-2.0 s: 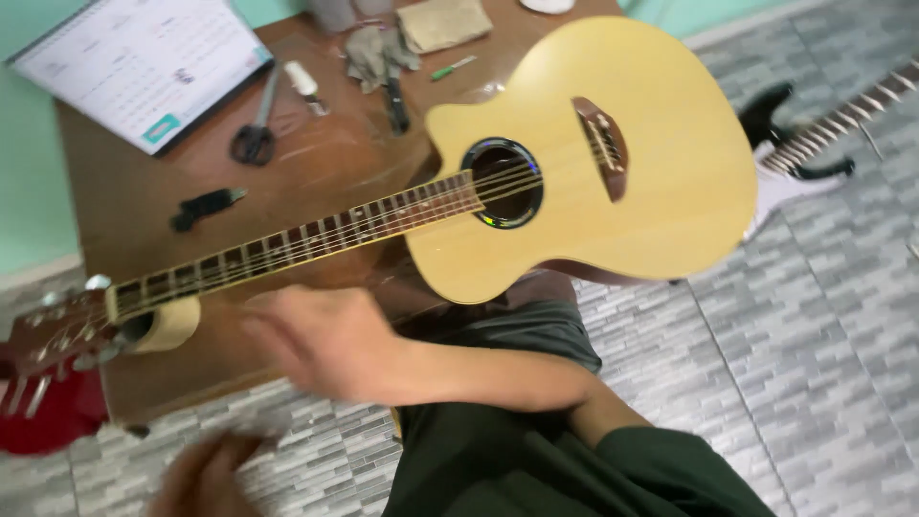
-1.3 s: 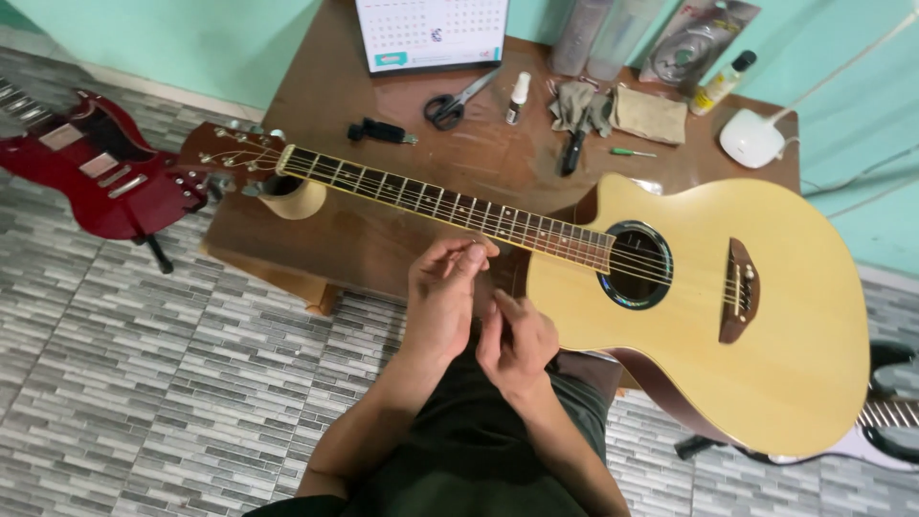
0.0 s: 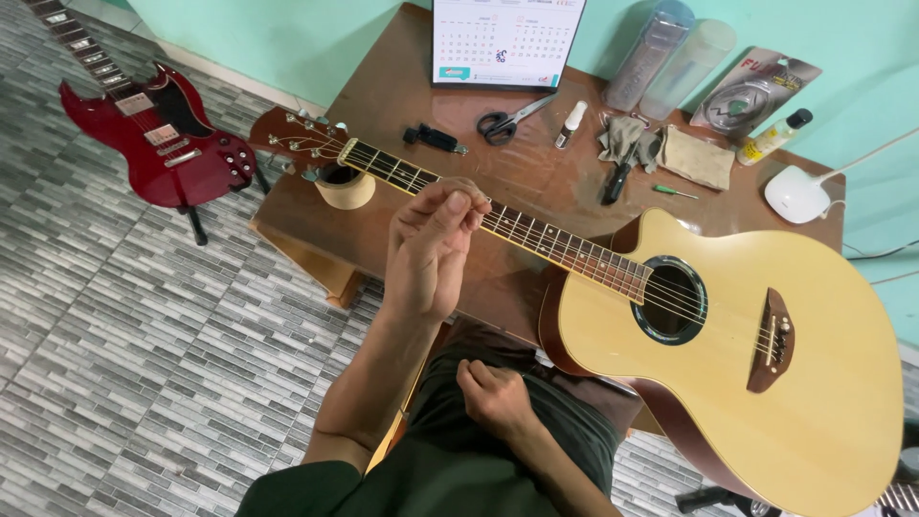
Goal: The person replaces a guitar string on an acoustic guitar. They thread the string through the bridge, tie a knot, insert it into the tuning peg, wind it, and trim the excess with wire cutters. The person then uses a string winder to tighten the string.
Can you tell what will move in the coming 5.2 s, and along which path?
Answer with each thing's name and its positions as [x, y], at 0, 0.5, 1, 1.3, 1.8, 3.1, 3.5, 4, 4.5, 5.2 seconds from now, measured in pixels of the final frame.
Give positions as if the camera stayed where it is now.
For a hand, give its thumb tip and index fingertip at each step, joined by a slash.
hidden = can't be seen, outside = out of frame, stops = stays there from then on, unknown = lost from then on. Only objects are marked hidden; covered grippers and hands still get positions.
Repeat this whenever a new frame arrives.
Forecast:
thin metal guitar string: [495, 223] [481, 207] hidden hidden hidden [545, 362] [552, 333] [578, 368] [573, 370] [592, 369]
left hand: [464, 201]/[473, 199] [449, 180]/[461, 181] [439, 163]/[452, 164] [435, 141]/[448, 144] [436, 123]/[448, 133] [547, 316]/[543, 317] [536, 319]/[531, 319] [573, 366]/[579, 362] stops
right hand: [479, 373]/[461, 366] [474, 378]/[461, 382] [479, 380]/[465, 387] [477, 374]/[467, 383] [482, 378]/[473, 384] [608, 417]/[590, 389] [848, 516]/[812, 441] [576, 376]/[580, 367] [567, 373]/[578, 375] [596, 382]/[614, 367]

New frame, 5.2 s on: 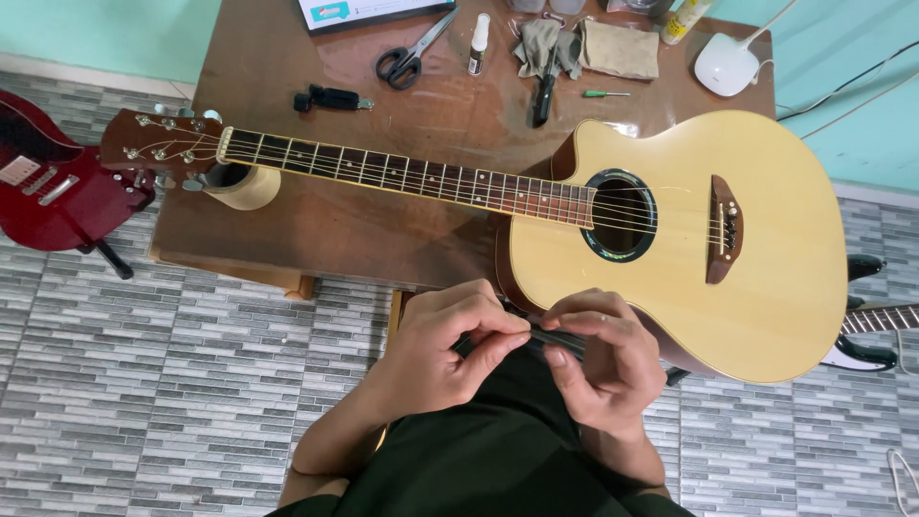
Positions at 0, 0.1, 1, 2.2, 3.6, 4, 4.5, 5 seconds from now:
thin metal guitar string: [543, 335] [541, 334] [531, 304] [518, 306] [521, 339] stops
left hand: [526, 334]/[525, 334] [523, 334]/[527, 332] [521, 304]/[526, 296] [515, 305]/[522, 300] [519, 328]/[525, 329] [521, 328]/[528, 329] [517, 326]/[519, 332] [524, 328]/[528, 328]
right hand: [550, 346]/[566, 323] [550, 345]/[562, 319] [539, 309]/[542, 294] [520, 309]/[523, 313] [523, 331]/[525, 336] [525, 328]/[529, 336] [518, 331]/[523, 338] [523, 327]/[531, 333]

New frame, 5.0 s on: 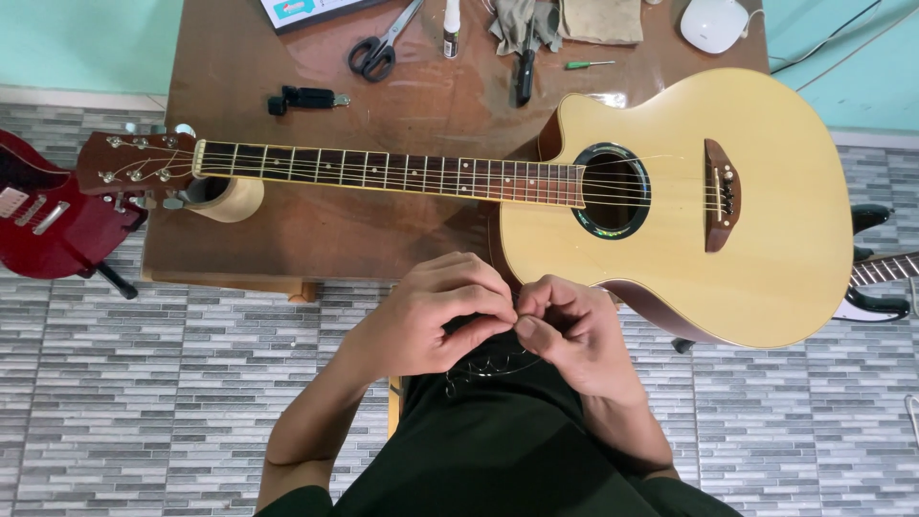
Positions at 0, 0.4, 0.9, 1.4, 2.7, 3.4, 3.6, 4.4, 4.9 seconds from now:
thin metal guitar string: [514, 333] [507, 346] [500, 320] [509, 283] [477, 284] [497, 290] [519, 304] [520, 310] [504, 288]
left hand: [512, 322]/[515, 322] [503, 336]/[510, 334] [497, 315]/[503, 305] [497, 331]/[504, 278] [453, 275]/[475, 248] [489, 302]/[513, 264] [503, 303]/[522, 285] [521, 306]/[536, 296] [503, 266]/[512, 258]
right hand: [514, 319]/[523, 324] [507, 337]/[510, 341] [504, 323]/[501, 316] [516, 282]/[513, 284] [479, 319]/[489, 272] [488, 304]/[483, 297] [501, 315]/[521, 335] [519, 324]/[499, 351] [515, 295]/[507, 288]

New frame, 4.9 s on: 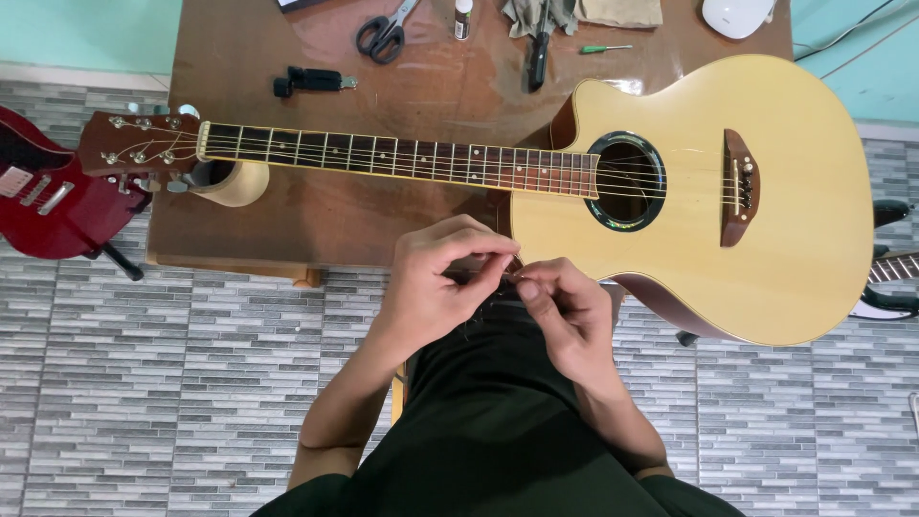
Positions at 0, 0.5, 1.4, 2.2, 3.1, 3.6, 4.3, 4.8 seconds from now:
thin metal guitar string: [513, 279] [511, 276] [538, 298] [540, 282] [539, 306] [516, 279] [479, 241] [455, 230]
left hand: [513, 256]/[523, 249] [490, 252]/[512, 238] [535, 328]/[533, 317] [522, 281]/[530, 261] [531, 301]/[533, 301] [485, 237]/[486, 250] [357, 193]/[360, 205] [250, 185]/[263, 188]
right hand: [523, 286]/[515, 279] [534, 275]/[524, 276] [552, 253]/[547, 251] [554, 283]/[552, 272] [534, 325]/[533, 320] [531, 296]/[530, 296] [567, 272]/[567, 279] [573, 263]/[573, 271]

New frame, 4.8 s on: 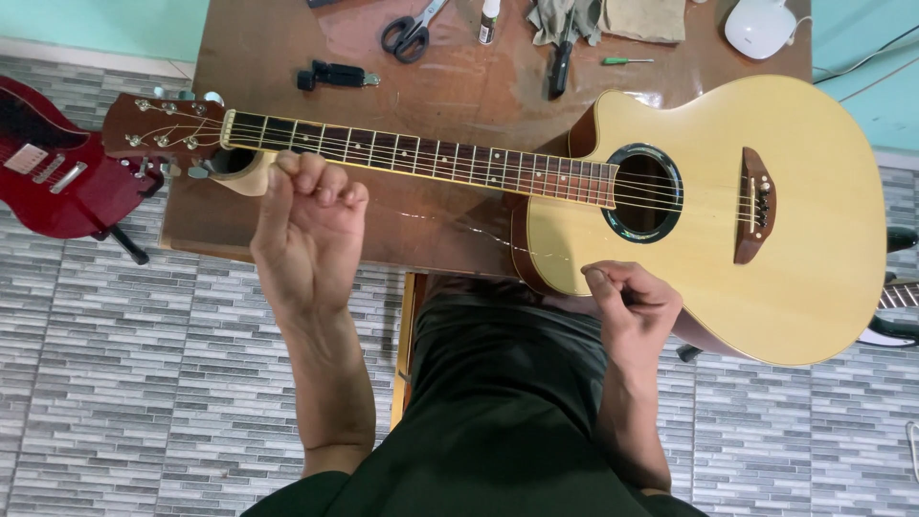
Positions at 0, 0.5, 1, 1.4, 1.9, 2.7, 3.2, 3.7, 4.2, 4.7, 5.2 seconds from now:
thin metal guitar string: [474, 230] [495, 291] [487, 306] [466, 297] [446, 309] [423, 327] [423, 324] [413, 322] [447, 271] [498, 294] [500, 310]
left hand: [275, 173]/[287, 177] [378, 255]/[389, 250] [485, 313]/[485, 301] [456, 304]/[461, 299] [432, 284]/[440, 282] [364, 233]/[376, 235] [318, 208]/[320, 209] [279, 186]/[286, 187] [398, 262]/[390, 260] [481, 286]/[490, 277] [499, 313]/[503, 302]
right hand: [588, 270]/[587, 278] [535, 294]/[534, 297] [496, 307]/[486, 308] [475, 304]/[467, 301] [459, 321]/[448, 328] [464, 359]/[443, 360] [474, 364]/[469, 362] [474, 370]/[470, 367] [492, 309]/[481, 299] [492, 361]/[584, 279] [504, 311]/[507, 311]

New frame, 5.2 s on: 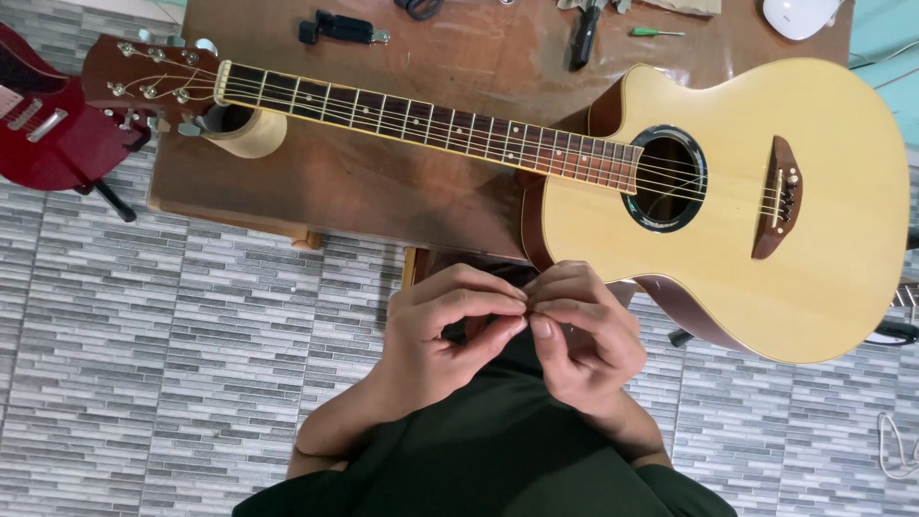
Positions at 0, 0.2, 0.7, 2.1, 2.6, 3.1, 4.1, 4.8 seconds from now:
thin metal guitar string: [527, 312] [523, 312] [521, 307] [531, 284] [531, 303] [514, 309] [509, 311] [512, 326]
left hand: [527, 316]/[533, 305] [526, 339]/[525, 310] [519, 313]/[522, 302] [509, 280]/[529, 284] [517, 300]/[531, 298] [514, 306]/[514, 304] [501, 306]/[499, 304] [493, 300]/[477, 300]
right hand: [530, 312]/[532, 312] [536, 314]/[537, 313] [525, 308]/[524, 310] [530, 288]/[529, 294] [517, 298]/[520, 296] [520, 304]/[510, 305] [509, 293]/[499, 296] [524, 325]/[520, 329]

